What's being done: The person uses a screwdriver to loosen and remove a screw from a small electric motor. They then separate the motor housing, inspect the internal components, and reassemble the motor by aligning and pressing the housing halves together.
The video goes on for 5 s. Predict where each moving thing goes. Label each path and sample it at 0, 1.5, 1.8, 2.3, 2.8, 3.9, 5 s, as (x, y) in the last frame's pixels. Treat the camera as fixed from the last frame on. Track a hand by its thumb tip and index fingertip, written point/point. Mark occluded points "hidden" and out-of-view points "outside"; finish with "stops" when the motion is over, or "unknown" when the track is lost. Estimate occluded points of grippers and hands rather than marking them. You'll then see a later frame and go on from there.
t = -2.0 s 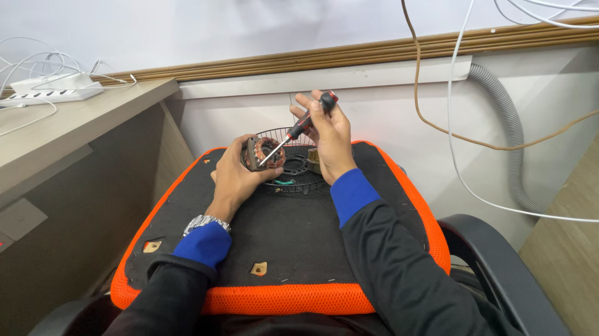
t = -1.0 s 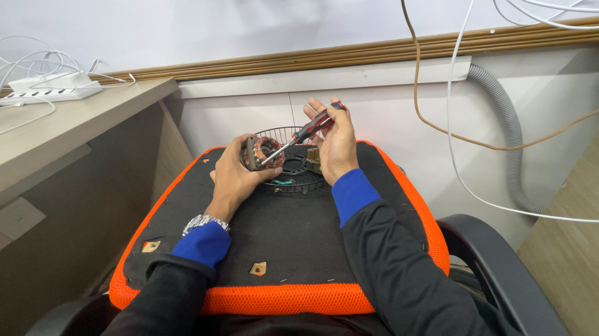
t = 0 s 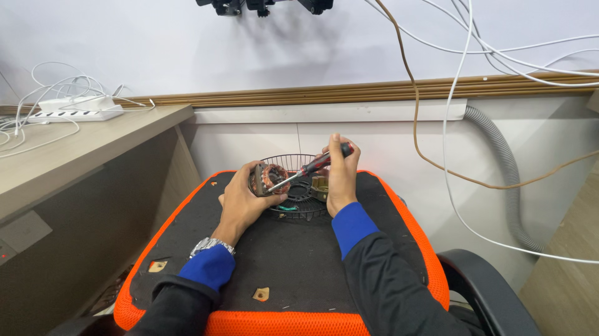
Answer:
black and red screwdriver: (308, 169) (303, 162) (303, 173) (311, 174) (289, 175) (304, 164) (303, 165)
right hand: (336, 138)/(336, 140) (320, 141)/(326, 138) (342, 141)/(339, 141) (321, 146)/(331, 149) (302, 159)/(306, 140) (319, 144)/(328, 132) (319, 143)/(321, 140)

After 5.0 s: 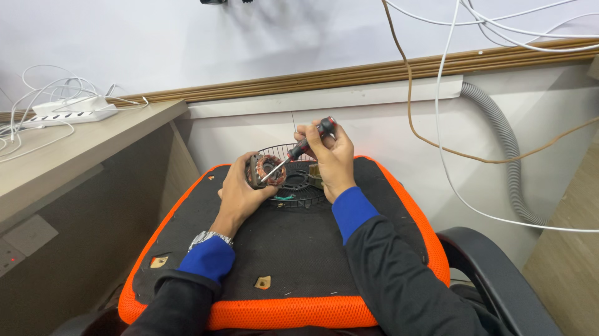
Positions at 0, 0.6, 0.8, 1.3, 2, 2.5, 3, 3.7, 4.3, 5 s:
black and red screwdriver: (297, 151) (299, 149) (305, 159) (302, 153) (305, 160) (306, 158) (304, 159) (307, 160) (307, 160) (304, 156)
right hand: (311, 128)/(313, 125) (319, 127)/(317, 120) (322, 128)/(331, 129) (317, 128)/(323, 130) (320, 132)/(339, 127) (319, 131)/(329, 133) (314, 132)/(328, 136) (329, 131)/(334, 138) (330, 128)/(329, 135) (339, 130)/(335, 118)

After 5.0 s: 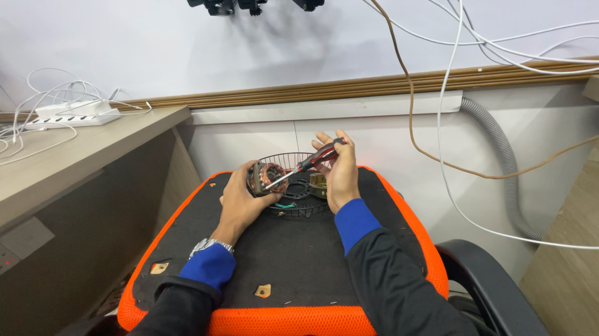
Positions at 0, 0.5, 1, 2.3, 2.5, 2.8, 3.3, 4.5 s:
right hand: (340, 140)/(336, 128) (333, 143)/(338, 134) (322, 141)/(332, 147) (336, 143)/(334, 130) (324, 141)/(326, 136) (329, 141)/(331, 132) (334, 139)/(334, 131) (327, 141)/(333, 130)

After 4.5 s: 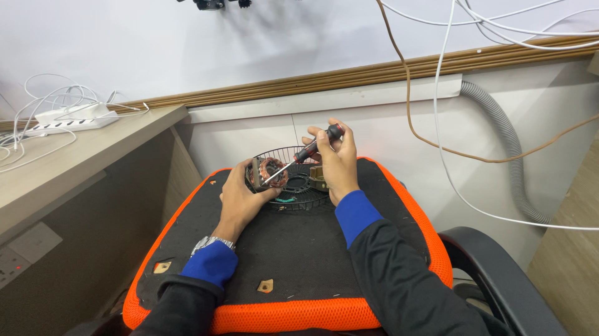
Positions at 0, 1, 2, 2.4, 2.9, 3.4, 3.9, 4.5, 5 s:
right hand: (323, 134)/(329, 123) (332, 136)/(335, 123) (328, 133)/(333, 127) (320, 135)/(329, 141) (316, 137)/(327, 140) (317, 136)/(320, 125) (325, 133)/(325, 118) (331, 134)/(332, 122) (335, 134)/(334, 126)

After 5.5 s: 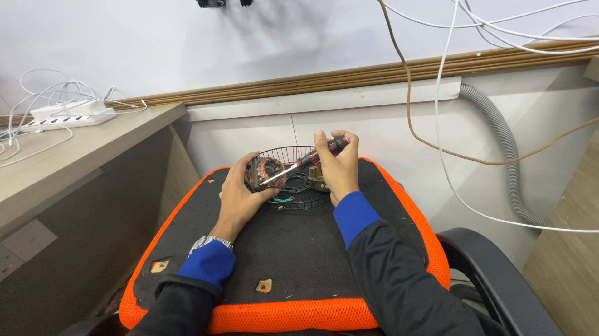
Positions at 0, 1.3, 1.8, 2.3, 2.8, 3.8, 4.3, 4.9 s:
right hand: (319, 136)/(332, 134) (328, 131)/(329, 119) (328, 135)/(331, 120) (331, 135)/(331, 122) (331, 137)/(337, 123) (339, 133)/(331, 129) (328, 132)/(329, 137) (332, 130)/(333, 136)

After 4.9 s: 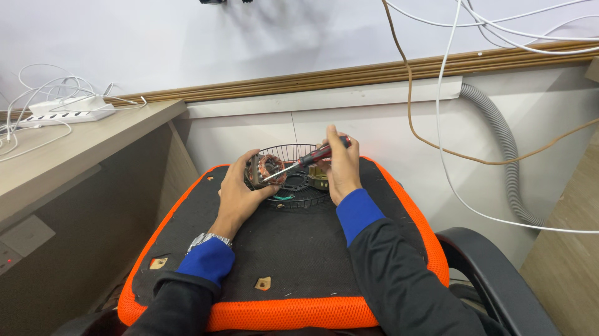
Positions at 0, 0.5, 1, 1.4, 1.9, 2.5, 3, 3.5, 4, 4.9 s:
black and red screwdriver: (306, 160) (305, 159) (304, 158) (302, 153) (302, 155) (301, 153) (307, 165) (348, 120) (312, 139) (315, 128)
right hand: (332, 129)/(333, 134) (314, 136)/(322, 138) (316, 132)/(323, 136) (322, 130)/(324, 122) (327, 129)/(329, 119) (316, 132)/(316, 127) (348, 137)/(343, 156) (320, 139)/(331, 127) (293, 148)/(295, 142) (290, 130)/(295, 122)

